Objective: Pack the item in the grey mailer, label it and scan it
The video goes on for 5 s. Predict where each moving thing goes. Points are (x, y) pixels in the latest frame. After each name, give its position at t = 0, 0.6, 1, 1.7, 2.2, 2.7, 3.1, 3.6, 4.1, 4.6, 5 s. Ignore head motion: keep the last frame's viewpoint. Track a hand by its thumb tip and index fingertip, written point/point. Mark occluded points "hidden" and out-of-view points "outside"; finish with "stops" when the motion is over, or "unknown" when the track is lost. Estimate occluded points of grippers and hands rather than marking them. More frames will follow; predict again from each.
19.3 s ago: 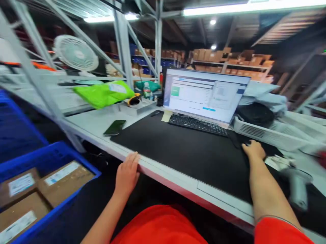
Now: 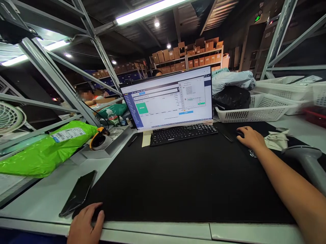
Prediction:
left hand: (102, 210)/(102, 205) (119, 194)/(118, 190) (165, 143)/(163, 136) (167, 140)/(165, 138) (165, 140)/(163, 138) (169, 142)/(166, 135) (169, 139)/(167, 137) (168, 140)/(167, 137) (167, 139)/(159, 131) (168, 140)/(165, 137) (168, 140)/(164, 137)
right hand: (238, 135)/(237, 130) (237, 135)/(237, 129) (237, 135)/(240, 128) (175, 136)/(174, 132) (176, 137)/(175, 135) (172, 140)/(171, 136) (173, 136)/(172, 136) (171, 137)/(172, 132) (172, 138)/(171, 136) stops

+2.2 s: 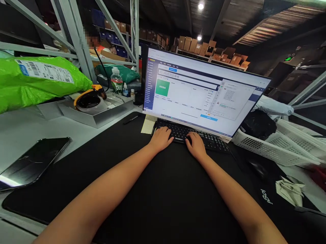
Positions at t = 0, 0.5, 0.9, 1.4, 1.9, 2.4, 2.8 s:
left hand: (172, 137)/(170, 133) (176, 140)/(174, 131) (176, 138)/(175, 134) (176, 138)/(175, 134) (174, 136)/(169, 124) (174, 138)/(172, 132) (174, 138)/(171, 133)
right hand: (187, 139)/(185, 136) (180, 140)/(180, 134) (182, 136)/(181, 135) (180, 136)/(182, 131) (182, 138)/(180, 134) stops

